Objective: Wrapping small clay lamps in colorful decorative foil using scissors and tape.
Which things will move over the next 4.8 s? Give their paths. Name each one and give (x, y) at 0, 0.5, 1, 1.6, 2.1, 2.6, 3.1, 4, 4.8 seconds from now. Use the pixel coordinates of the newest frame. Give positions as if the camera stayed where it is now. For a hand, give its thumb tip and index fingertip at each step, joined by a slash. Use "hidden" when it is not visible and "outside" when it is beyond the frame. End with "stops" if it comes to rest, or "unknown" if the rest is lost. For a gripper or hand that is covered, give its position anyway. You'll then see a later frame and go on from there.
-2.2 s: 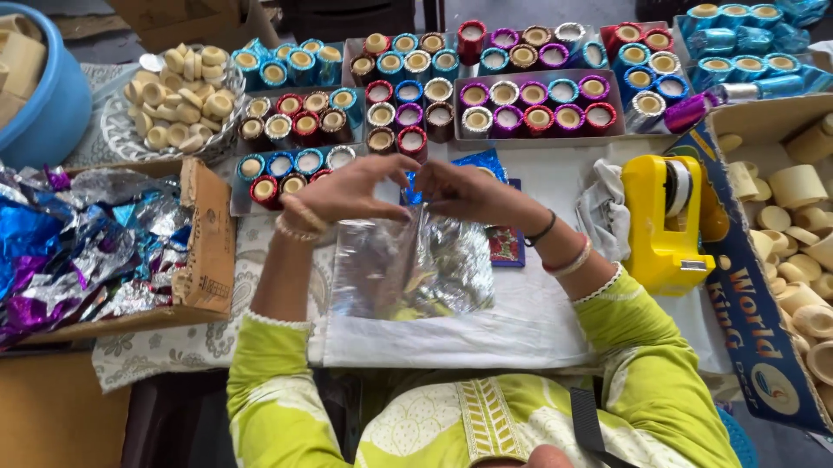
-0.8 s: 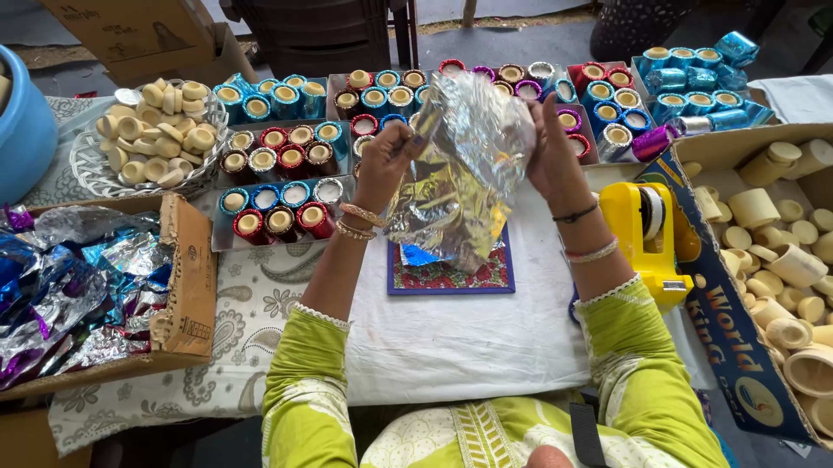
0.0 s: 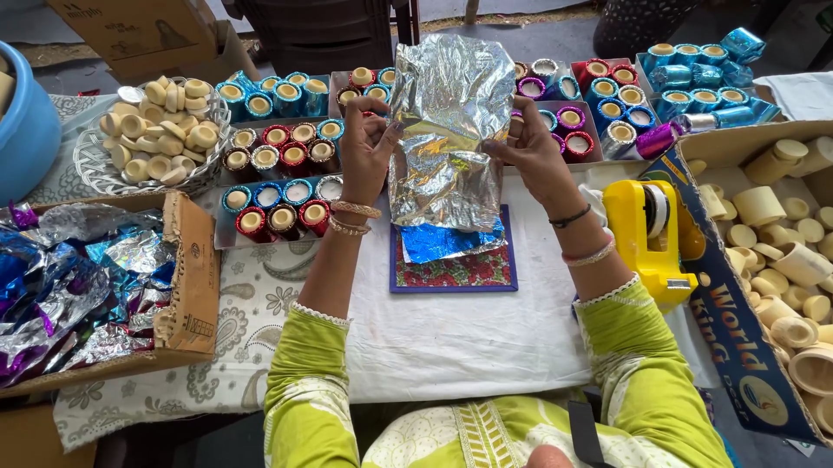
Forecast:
large blue and silver foil sheet: (450, 134) (453, 167) (452, 168) (453, 163) (451, 165) (451, 167) (453, 189) (457, 178) (454, 190)
left hand: (403, 125)/(382, 108) (398, 134)/(401, 131) (394, 132)/(398, 128) (393, 134)/(404, 134) (397, 135)/(402, 131) (404, 139)/(395, 131) (418, 141)/(411, 117) (436, 140)/(412, 123) (452, 144)/(442, 143)
right hand: (488, 143)/(496, 108) (497, 141)/(499, 141) (500, 135)/(502, 123) (508, 124)/(501, 122) (496, 133)/(504, 113) (498, 133)/(491, 122) (479, 142)/(473, 134) (473, 144)/(467, 136) (489, 132)/(486, 131)

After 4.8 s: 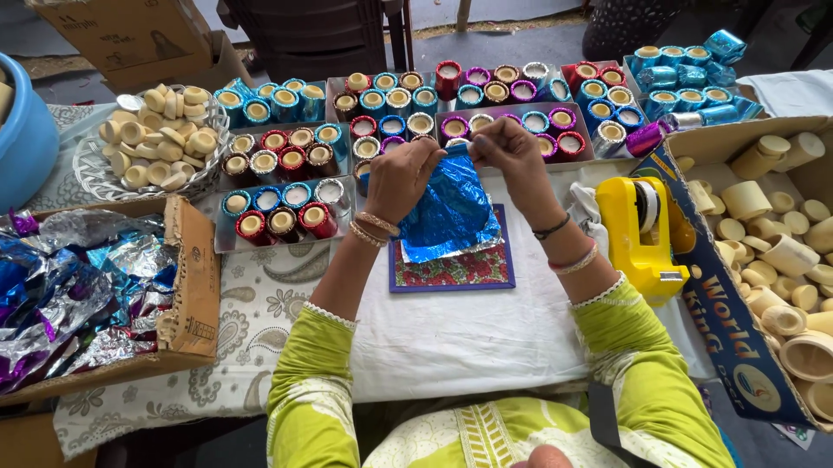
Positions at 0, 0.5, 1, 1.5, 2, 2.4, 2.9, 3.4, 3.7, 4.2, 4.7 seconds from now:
large blue and silver foil sheet: (448, 198) (448, 207) (437, 229) (436, 236) (434, 244) (434, 248) (436, 255) (438, 259) (441, 260) (436, 259) (443, 253)
blue-handled scissors: hidden (587, 282) (584, 289) (571, 308) (546, 272) (537, 268) (532, 261) (532, 261) (530, 257) (534, 249) (533, 251)
left hand: (445, 152)/(435, 151) (448, 158)/(439, 158) (457, 184)/(453, 178) (464, 201)/(465, 190) (465, 208)/(467, 196) (466, 213)/(468, 202) (471, 227)/(475, 215) stops
right hand: (481, 139)/(478, 139) (562, 233)/(577, 231) (588, 316)/(588, 282) (578, 336)/(567, 285) (565, 302)/(535, 262) (565, 293)/(532, 267) (562, 283)/(534, 263) (560, 281)/(532, 265) (557, 278)/(532, 259) (558, 272)/(537, 257) (557, 273)/(539, 261)

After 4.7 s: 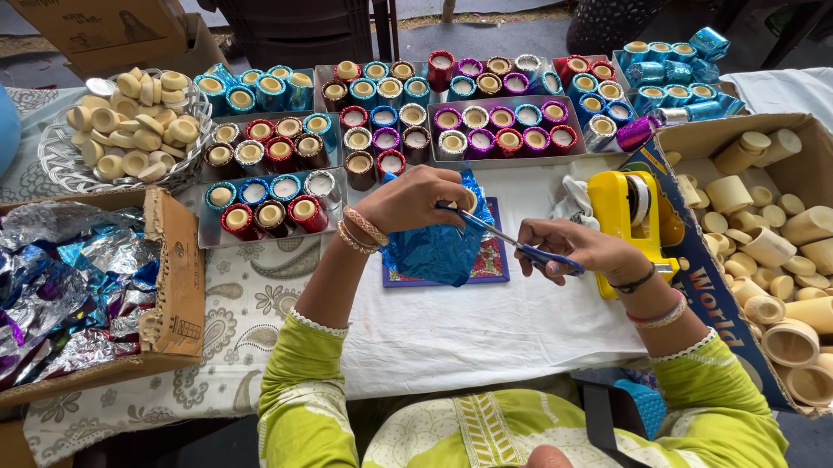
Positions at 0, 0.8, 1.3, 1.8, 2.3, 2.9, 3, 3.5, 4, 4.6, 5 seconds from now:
large blue and silver foil sheet: (433, 248) (439, 245) (459, 169) (477, 190) (480, 187) (485, 209) (485, 212) (496, 226) (497, 234) (493, 210) (498, 240)
blue-handled scissors: (523, 247) (521, 245) (524, 245) (536, 252) (532, 252) (535, 257) (535, 260) (530, 255) (527, 257) (527, 252) (528, 250)
left hand: (464, 228)/(470, 208) (464, 230)/(468, 208) (467, 231)/(460, 214) (484, 235)/(499, 200) (491, 243)/(512, 208) (480, 229)/(508, 195) (479, 231)/(511, 197) (480, 229)/(518, 198) (482, 233)/(524, 201) (465, 227)/(498, 175) (467, 222)/(494, 166)
right hand: (547, 269)/(528, 257) (541, 269)/(526, 254) (547, 271)/(529, 253) (566, 271)/(539, 262) (555, 274)/(538, 263) (557, 281)/(539, 265) (559, 283)/(540, 268) (563, 277)/(536, 265) (548, 284)/(532, 266) (550, 278)/(535, 262) (565, 282)/(535, 261)

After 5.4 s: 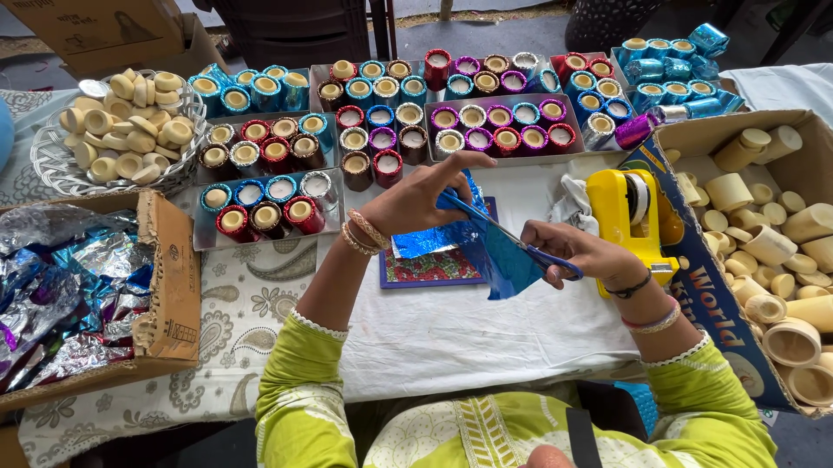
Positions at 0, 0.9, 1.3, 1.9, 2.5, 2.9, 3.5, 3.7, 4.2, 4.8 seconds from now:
large blue and silver foil sheet: (495, 247) (485, 252) (485, 252) (487, 254) (493, 261) (490, 223) (482, 195) (474, 194) (521, 126) (482, 121)
cut piece of silver and blue foil: hidden hidden hidden hidden hidden hidden hidden hidden (455, 188) (432, 144)
blue-handled scissors: (525, 246) (522, 247) (522, 245) (522, 245) (522, 240) (566, 240) (569, 270) stops
left hand: (468, 223)/(491, 162) (469, 224)/(489, 150) (475, 230)/(497, 154) (478, 234)/(505, 157) (484, 239)/(514, 160) (465, 203)/(478, 138) (455, 184)/(453, 152) (456, 184)/(453, 148) (433, 175)/(431, 137) (411, 144)/(418, 128)
right hand: (551, 270)/(531, 254) (555, 277)/(528, 258) (555, 274)/(525, 257) (552, 273)/(523, 256) (553, 268)/(526, 249) (556, 248)/(552, 213) (540, 238)/(546, 210) (487, 185)/(500, 127) (529, 127)/(531, 122) (510, 143)/(499, 138)

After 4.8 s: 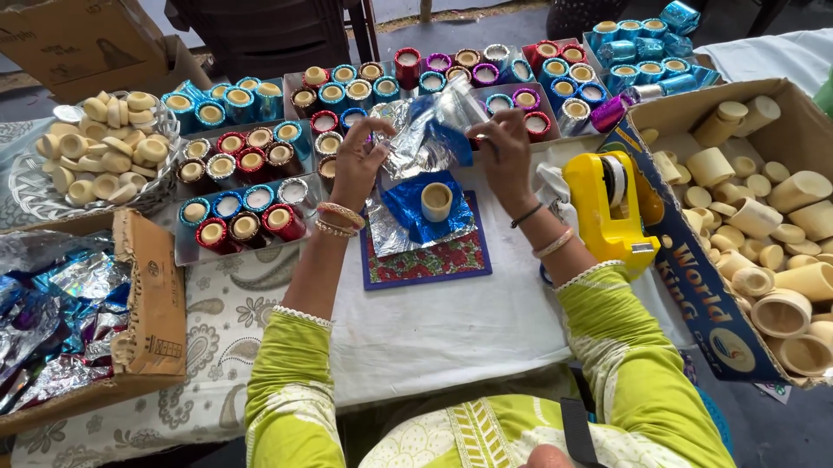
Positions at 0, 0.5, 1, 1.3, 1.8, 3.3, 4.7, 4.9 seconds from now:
large blue and silver foil sheet: (456, 120) (446, 138) (470, 134) (474, 119) (488, 105) (367, 189) (367, 217) (367, 217)
cut piece of silver and blue foil: (406, 146) (414, 150) (407, 175) (402, 201) (412, 200) hidden hidden hidden
left hand: (386, 147)/(391, 131) (390, 157)/(398, 133) (366, 196)/(380, 167) (362, 214)/(385, 196) (378, 213)/(393, 204) (344, 185)/(335, 164) (104, 275)/(107, 280) (113, 270)/(107, 266)
right hand: (486, 139)/(474, 135) (442, 175)/(443, 162) (475, 137)/(479, 124) (492, 123)/(503, 114) (509, 117)/(523, 108) (411, 190)/(423, 187) (416, 195)/(417, 187) (420, 226)/(409, 201)

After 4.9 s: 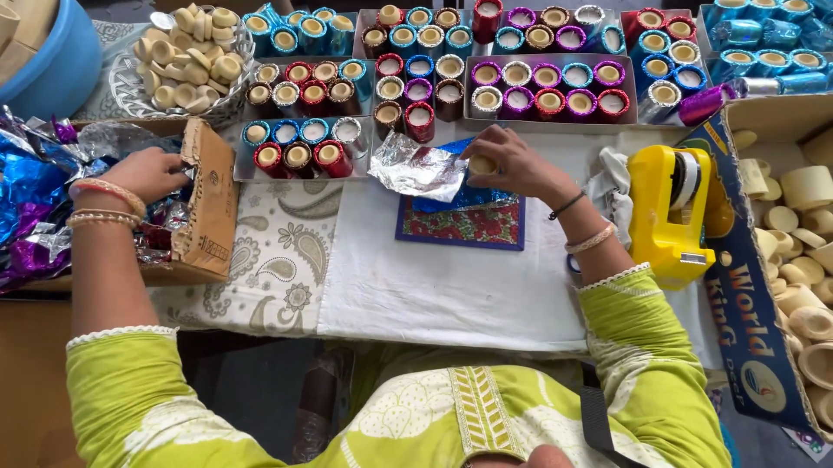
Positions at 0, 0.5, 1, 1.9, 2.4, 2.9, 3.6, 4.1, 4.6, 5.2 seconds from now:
large blue and silver foil sheet: (418, 168) (422, 178) (371, 185) (271, 222) (269, 205) (267, 199) stops
small beige cylindrical lamp: (483, 166) (478, 169) (478, 168) (474, 172) (474, 171) (474, 170) (489, 153) (534, 145) (548, 145) (564, 144)
small blue foil sheet: (466, 185) (466, 185) (466, 185) (466, 185) (466, 185) (466, 185) (466, 185) (466, 165) (456, 154) (460, 177)
left hand: (186, 180)/(182, 176) (378, 203)/(412, 174) (360, 184)/(359, 176) (292, 246)/(290, 233) (292, 213)/(273, 195) (295, 204)/(266, 197) (294, 206)/(265, 200) (472, 200)/(470, 166) (462, 191)/(462, 178) (433, 150)/(433, 148)
right hand: (469, 187)/(462, 160) (467, 191)/(455, 161) (469, 191)/(457, 153) (466, 195)/(454, 160) (466, 194)/(454, 159) (466, 193)/(454, 158) (475, 177)/(471, 136) (526, 158)/(534, 129) (500, 151)/(518, 133) (493, 164)/(500, 131)

